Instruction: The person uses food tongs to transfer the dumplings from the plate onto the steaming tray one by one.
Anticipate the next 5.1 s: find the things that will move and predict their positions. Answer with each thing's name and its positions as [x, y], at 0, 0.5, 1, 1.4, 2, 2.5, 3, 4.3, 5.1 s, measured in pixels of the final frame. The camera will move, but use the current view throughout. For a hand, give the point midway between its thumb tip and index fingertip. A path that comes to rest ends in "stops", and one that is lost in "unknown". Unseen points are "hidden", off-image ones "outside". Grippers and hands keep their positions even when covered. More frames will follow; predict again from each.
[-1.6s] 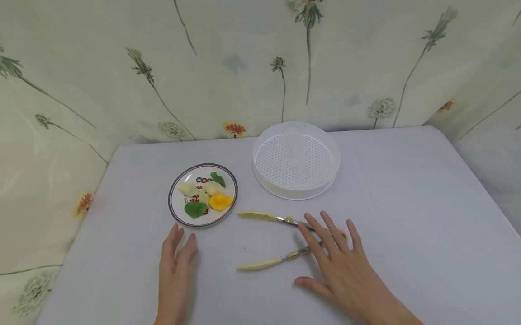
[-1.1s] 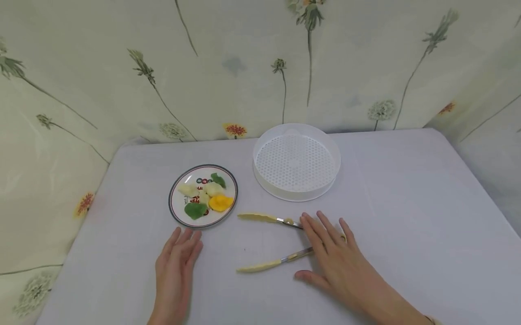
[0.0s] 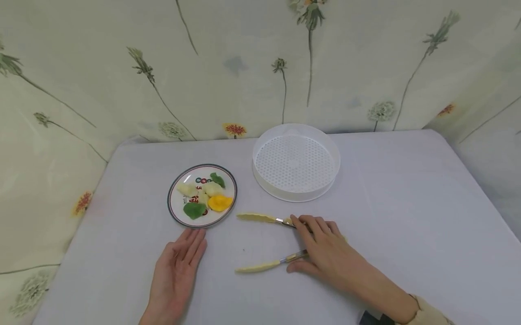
yellow food tongs: [287, 240] [286, 242] [285, 237] [282, 230] [276, 223] [268, 220] [266, 214] [262, 211] [282, 194]
orange dumpling: [220, 202] [220, 202] [220, 202] [220, 202] [220, 202] [220, 202] [220, 202] [220, 203] [237, 182]
right hand: [299, 238] [296, 242] [294, 239] [290, 232] [282, 225] [277, 222] [276, 217] [274, 214] [294, 201]

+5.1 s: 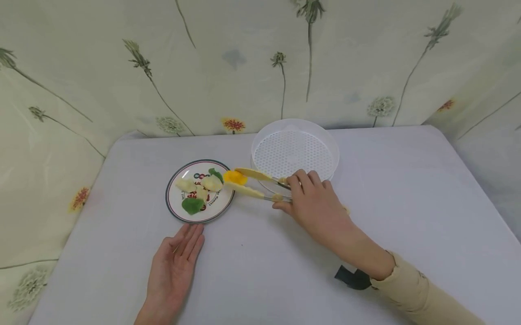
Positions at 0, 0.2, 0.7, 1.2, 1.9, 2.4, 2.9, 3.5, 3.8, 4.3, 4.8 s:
yellow food tongs: [281, 190] [293, 182] [311, 176] [309, 179] [302, 178] [275, 193] [257, 201] [244, 201] [245, 202] [248, 199] [263, 189]
orange dumpling: [235, 178] [247, 167] [270, 159] [269, 164] stops
white dumpling: [202, 193] [202, 193] [202, 193] [202, 193] [202, 193] [202, 193] [202, 193] [201, 192] [199, 194] [200, 192] [210, 181]
right hand: [293, 197] [303, 188] [320, 182] [318, 184] [310, 184] [287, 201] [269, 208] [255, 205] [256, 204] [259, 202] [274, 194]

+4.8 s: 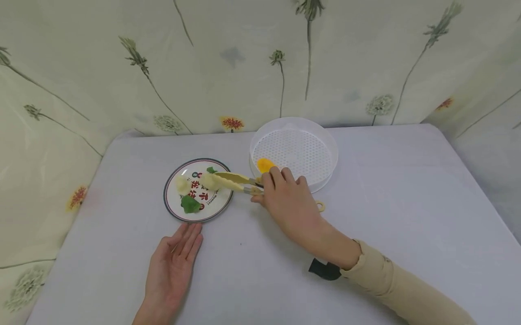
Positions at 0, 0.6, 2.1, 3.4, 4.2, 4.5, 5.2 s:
yellow food tongs: [261, 189] [296, 169] [309, 169] [277, 185] [258, 187] [259, 187] [264, 185]
white dumpling: [208, 181] [246, 154] [266, 153] stops
right hand: [273, 193] [305, 176] [318, 175] [288, 192] [270, 192] [270, 192] [275, 190]

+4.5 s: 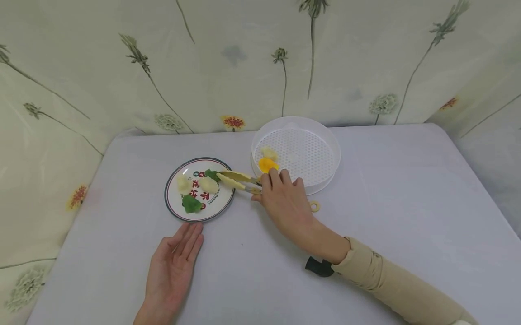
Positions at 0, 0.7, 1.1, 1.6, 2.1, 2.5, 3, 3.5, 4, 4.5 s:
yellow food tongs: [260, 187] [266, 185] [279, 179] [298, 167] [310, 165] [311, 167] [299, 173] [277, 184] [252, 192] [242, 194]
green dumpling: [212, 175] [213, 171] [225, 161] [246, 148] [260, 160] stops
right hand: [272, 192] [277, 190] [291, 184] [309, 174] [319, 172] [320, 174] [308, 179] [288, 192] [263, 198] [255, 198]

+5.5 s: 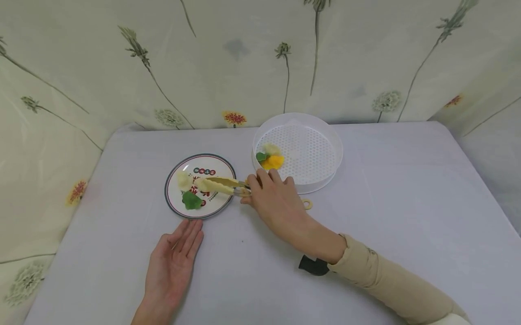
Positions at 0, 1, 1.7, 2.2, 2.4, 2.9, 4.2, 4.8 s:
yellow food tongs: [250, 190] [290, 169] [334, 159] [330, 163] [329, 163] [327, 160] [246, 206] [230, 204]
white dumpling: [201, 184] [239, 155] [285, 141] [284, 149] stops
right hand: [259, 193] [301, 175] [339, 167] [337, 173] [336, 172] [335, 169] [258, 210] [245, 207]

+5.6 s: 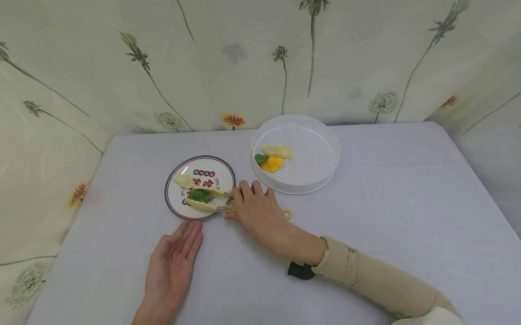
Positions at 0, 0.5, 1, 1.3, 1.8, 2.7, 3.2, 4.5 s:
yellow food tongs: [231, 202] [240, 200] [268, 186] [283, 185] [320, 179] [330, 180] [312, 181] [247, 193]
green dumpling: [200, 195] [207, 191] [230, 172] [245, 169] [284, 160] [295, 166] stops
right hand: [245, 205] [253, 203] [278, 193] [294, 191] [329, 185] [339, 186] [320, 188] [258, 200]

